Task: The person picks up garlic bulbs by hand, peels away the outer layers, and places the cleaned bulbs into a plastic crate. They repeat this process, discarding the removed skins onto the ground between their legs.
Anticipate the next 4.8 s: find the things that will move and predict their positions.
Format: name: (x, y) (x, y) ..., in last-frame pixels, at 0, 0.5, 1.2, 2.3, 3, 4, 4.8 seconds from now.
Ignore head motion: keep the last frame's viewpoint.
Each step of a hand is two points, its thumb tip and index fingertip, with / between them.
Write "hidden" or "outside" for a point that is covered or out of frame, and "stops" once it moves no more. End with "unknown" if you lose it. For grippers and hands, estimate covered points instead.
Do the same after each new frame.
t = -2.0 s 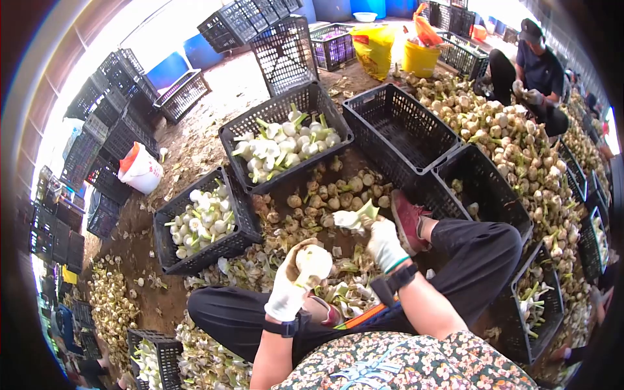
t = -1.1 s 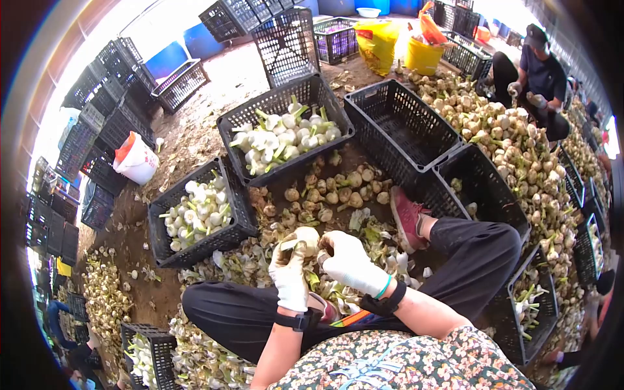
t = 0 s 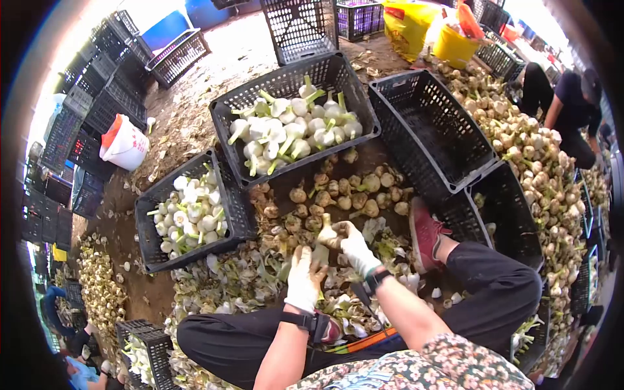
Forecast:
garlic bulb: (329, 235) (323, 275) (332, 295) (339, 315) (332, 282) hidden hidden
left hand: (302, 250)/(302, 247) (344, 285)/(316, 258) (341, 306)/(316, 277) (357, 325)/(341, 287) (320, 283)/(316, 277) (286, 236)/(279, 226) (301, 265)/(286, 256)
right hand: (328, 241)/(333, 227) (337, 275)/(337, 261) (355, 294)/(346, 281) (362, 321)/(356, 304) (352, 293)/(353, 286) (374, 220)/(372, 207) (331, 217)/(327, 216)

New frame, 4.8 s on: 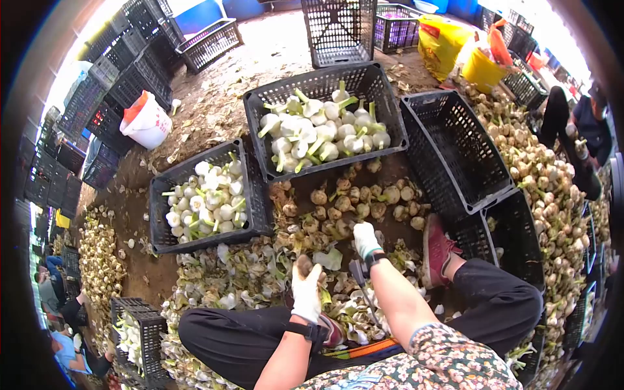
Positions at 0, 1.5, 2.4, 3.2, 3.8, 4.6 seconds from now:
garlic bulb: hidden (333, 305) (340, 307) (263, 188) hidden hidden
garlic bulb: hidden hidden hidden hidden (341, 256) (351, 298)
left hand: (317, 266)/(303, 255) (353, 320)/(328, 281) (354, 320)/(335, 289) (235, 223)/(261, 208) (349, 269)/(332, 236) (361, 307)/(349, 283)
right hand: (349, 222)/(345, 221) (371, 312)/(354, 304) (365, 305)/(364, 297) (356, 258)/(361, 246) (353, 251)/(346, 238) (375, 305)/(361, 281)

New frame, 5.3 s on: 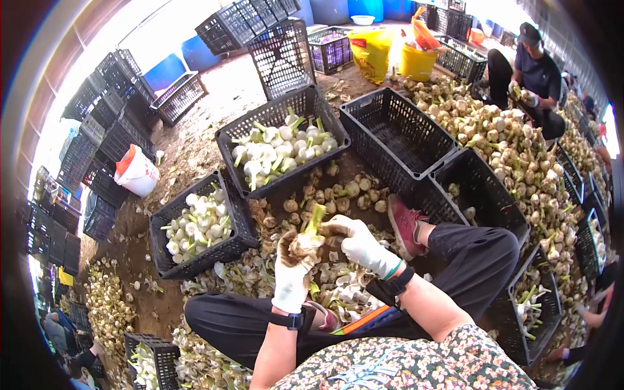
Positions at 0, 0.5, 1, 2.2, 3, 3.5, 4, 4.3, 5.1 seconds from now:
garlic bulb: (306, 244) (305, 245) (303, 244) (306, 270) (284, 246) (292, 250) (288, 247) (279, 254) (223, 227)
left hand: (317, 257)/(295, 233) (311, 255)/(297, 236) (295, 245)/(302, 235) (326, 282)/(297, 234) (271, 250)/(276, 235) (270, 248)/(282, 243) (277, 243)/(283, 236) (260, 250)/(271, 237) (213, 233)/(213, 225)
right hand: (327, 244)/(319, 230) (325, 243)/(321, 232) (320, 238)/(317, 237) (325, 270)/(321, 264) (323, 238)/(324, 234) (317, 239)/(315, 234) (300, 254)/(304, 241) (327, 224)/(327, 224) (299, 242)/(297, 232)

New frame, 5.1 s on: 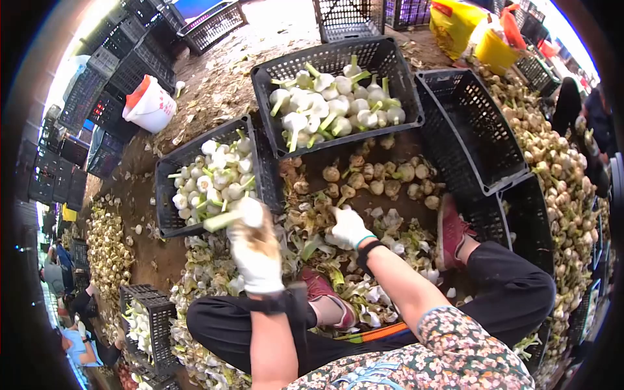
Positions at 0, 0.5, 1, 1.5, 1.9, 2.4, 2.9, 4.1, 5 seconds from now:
garlic bulb: hidden hidden (341, 246) (356, 271) (368, 275) (363, 301) (360, 293) hidden hidden
left hand: (233, 222)/(234, 206) (311, 238)/(304, 234) (355, 256)/(336, 231) (366, 282)/(347, 254) (366, 288)/(363, 259) (376, 312)/(353, 260) (373, 304)/(347, 263) (298, 198)/(306, 195) (373, 270)/(348, 237)
right hand: (336, 227)/(335, 212) (347, 236)/(346, 228) (362, 236)/(361, 226) (379, 268)/(373, 253) (390, 277)/(387, 265) (395, 277)/(399, 253) (386, 292)/(387, 278) (352, 183)/(360, 170) (377, 262)/(368, 245)

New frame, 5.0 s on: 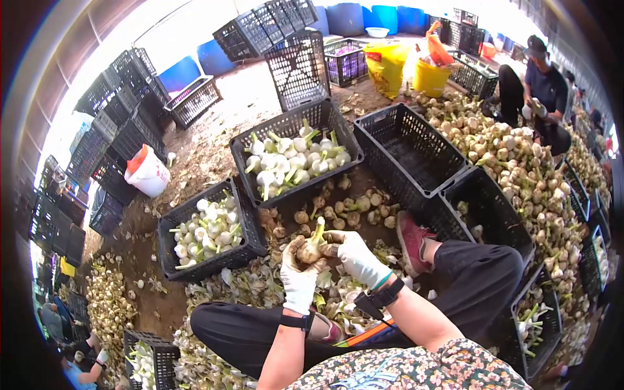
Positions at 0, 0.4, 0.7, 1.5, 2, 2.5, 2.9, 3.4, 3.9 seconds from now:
garlic bulb: (309, 250) (314, 259) (314, 259) (311, 265) (313, 268) (315, 281) (313, 284) (310, 277) (294, 258)
left hand: (325, 260)/(303, 240) (312, 264)/(302, 245) (321, 265)/(308, 243) (323, 270)/(303, 253) (301, 261)/(314, 255) (314, 292)/(307, 257) (327, 291)/(309, 253) (324, 285)/(305, 254) (274, 255)/(282, 242)
right hand: (321, 247)/(315, 240) (338, 250)/(326, 239) (338, 256)/(327, 249) (338, 265)/(323, 250) (340, 267)/(323, 258) (352, 242)/(348, 237) (330, 281)/(328, 273) (328, 272)/(327, 264) (342, 254)/(343, 249)

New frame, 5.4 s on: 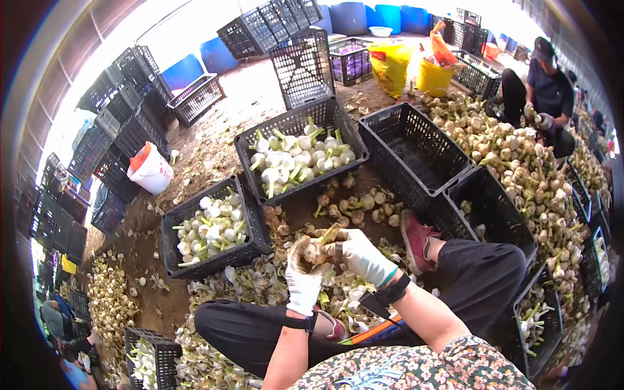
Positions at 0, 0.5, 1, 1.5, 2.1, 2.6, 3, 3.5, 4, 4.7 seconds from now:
garlic bulb: (313, 252) (312, 253) (313, 263) (326, 273) (314, 284) (325, 289) (313, 267) (304, 258) (314, 254) (261, 141)
left hand: (328, 264)/(306, 239) (317, 260)/(303, 243) (327, 266)/(313, 245) (333, 286)/(328, 258) (331, 293)/(311, 266) (341, 297)/(327, 273) (311, 267)/(304, 256) (282, 263)/(289, 248) (293, 257)/(302, 247) (275, 231)/(274, 226)
right hand: (326, 247)/(319, 240) (331, 255)/(325, 246) (351, 263)/(330, 251) (353, 240)/(351, 237) (356, 253)/(356, 242) (339, 280)/(337, 273) (331, 275)/(333, 265) (348, 265)/(352, 262) (337, 247)/(338, 245) (326, 240)/(323, 230)

